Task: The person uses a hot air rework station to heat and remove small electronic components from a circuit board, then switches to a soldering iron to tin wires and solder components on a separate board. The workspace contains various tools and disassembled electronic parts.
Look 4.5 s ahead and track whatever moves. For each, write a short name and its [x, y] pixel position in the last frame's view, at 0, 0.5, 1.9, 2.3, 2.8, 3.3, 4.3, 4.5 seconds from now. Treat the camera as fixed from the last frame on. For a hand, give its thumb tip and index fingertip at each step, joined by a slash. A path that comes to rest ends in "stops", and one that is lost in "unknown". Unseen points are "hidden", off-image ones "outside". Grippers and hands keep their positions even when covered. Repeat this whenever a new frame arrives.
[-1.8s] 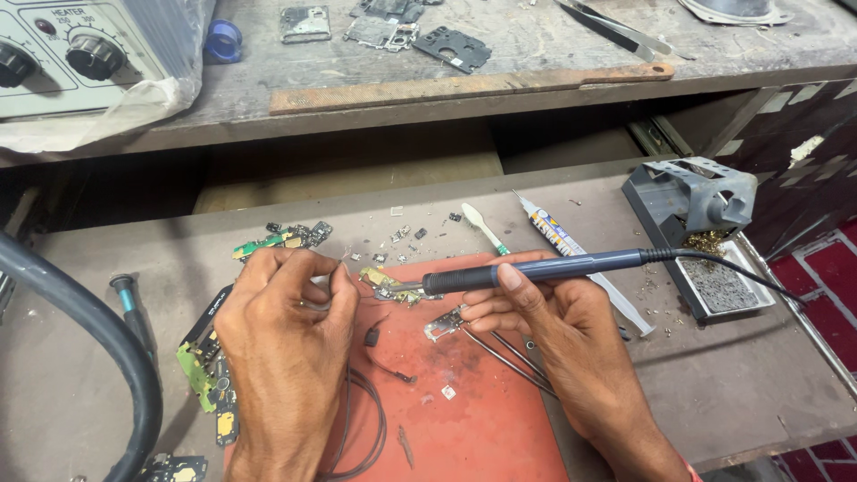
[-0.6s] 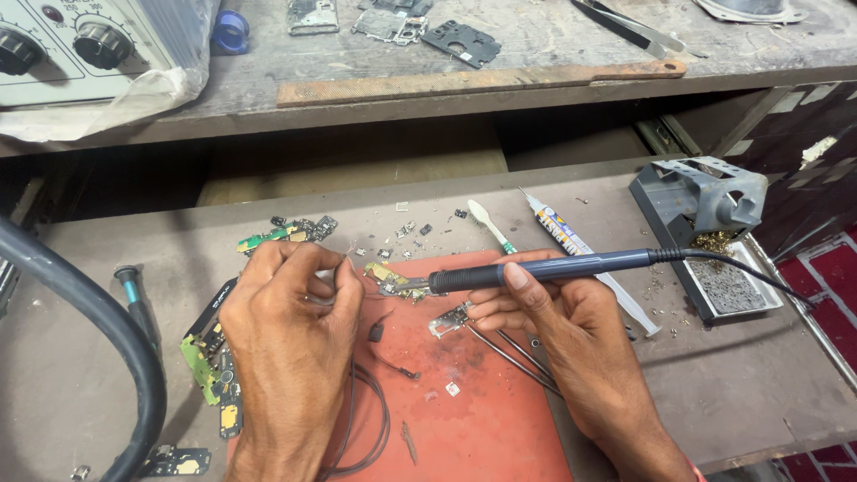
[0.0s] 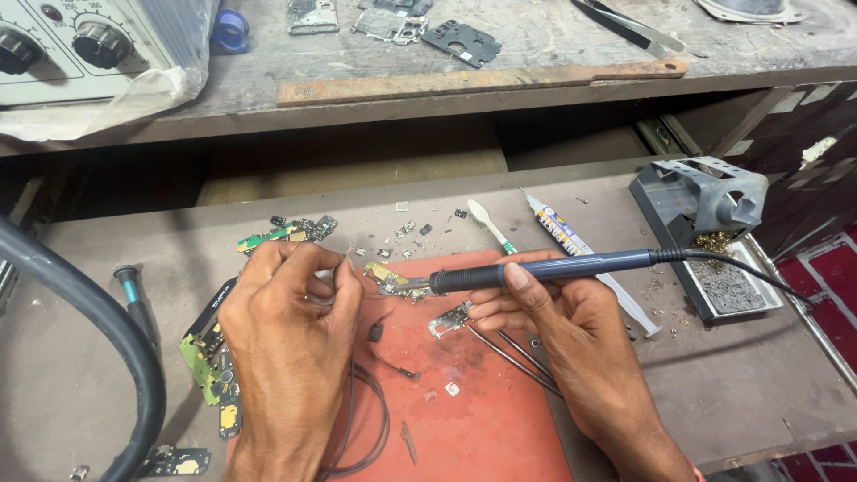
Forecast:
blue soldering iron: [544, 269] [545, 270] [546, 269] [564, 268] [629, 290] [645, 292] [646, 291] [653, 293]
small silver-gray circuit board: [454, 319] [454, 319] [454, 319] [454, 319] [454, 319] [454, 319] [454, 319] [479, 318]
thin solder wire: [364, 277] [365, 278] [366, 279] [359, 263] [357, 255] hidden hidden hidden
left hand: [346, 265]/[337, 265] [347, 267]/[338, 264] [348, 267]/[340, 264] [352, 267]/[341, 260] [359, 267]/[343, 263] [464, 352]/[450, 345] [484, 369]/[477, 354] [458, 350]/[465, 331]
right hand: [519, 273]/[489, 278] [518, 273]/[489, 277] [520, 271]/[490, 277] [543, 269]/[511, 273] [587, 290]/[572, 281] [605, 286]/[588, 278] [606, 285]/[591, 274] [609, 287]/[595, 274]

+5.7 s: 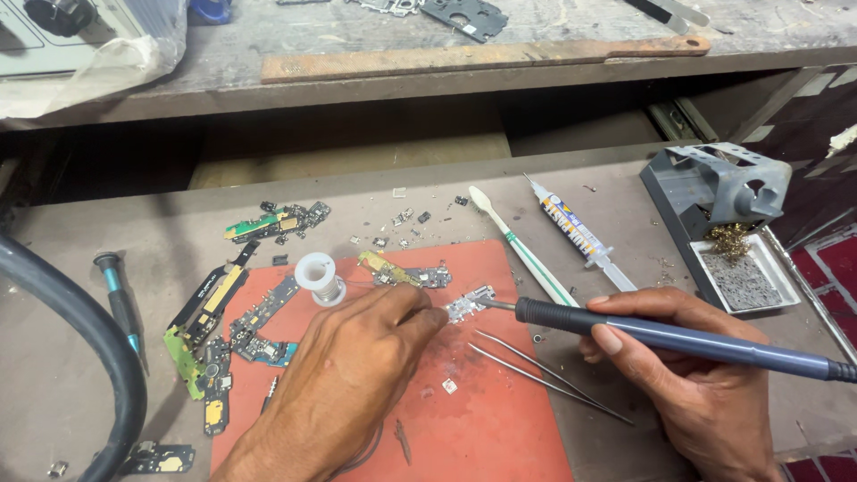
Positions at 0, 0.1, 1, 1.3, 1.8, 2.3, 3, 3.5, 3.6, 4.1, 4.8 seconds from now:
blue soldering iron: [663, 336] [660, 337] [643, 349] [640, 353] [635, 355] [638, 356] [637, 360] [640, 359] [640, 359] [640, 357] [640, 351]
right hand: [603, 335]/[599, 305] [601, 337]/[596, 308] [591, 353]/[588, 321] [586, 358]/[583, 325] [583, 363]/[581, 326] [583, 360]/[583, 323] [585, 366]/[584, 328] [587, 364]/[585, 327] [587, 363]/[585, 326] [586, 358]/[584, 324] [584, 352]/[581, 320]

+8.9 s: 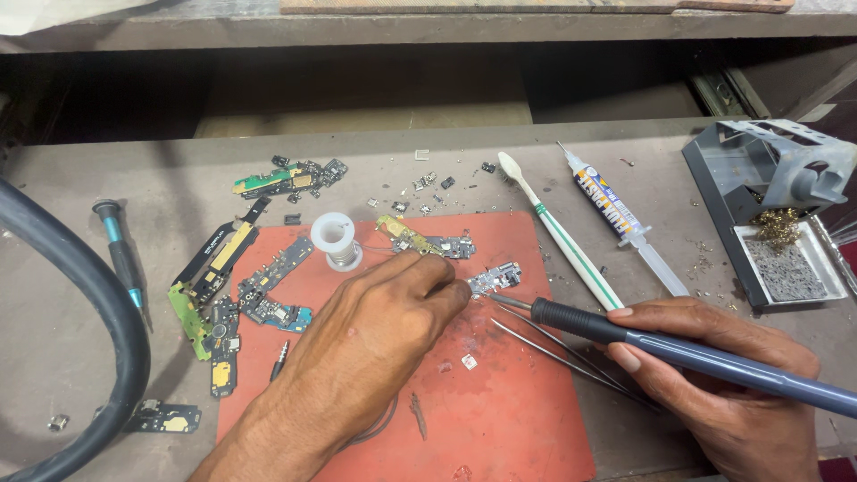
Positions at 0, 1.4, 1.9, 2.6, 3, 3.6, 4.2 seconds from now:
blue soldering iron: [679, 351] [678, 352] [684, 353] [693, 338] stops
left hand: [427, 327]/[460, 292] [429, 327]/[459, 292] [423, 327]/[457, 292] [419, 325]/[457, 285] [410, 327]/[457, 287] [407, 330]/[459, 289] [419, 327]/[457, 288]
right hand: [622, 351]/[625, 314] [626, 353]/[628, 316] [637, 353]/[639, 314] [640, 335]/[639, 299] stops

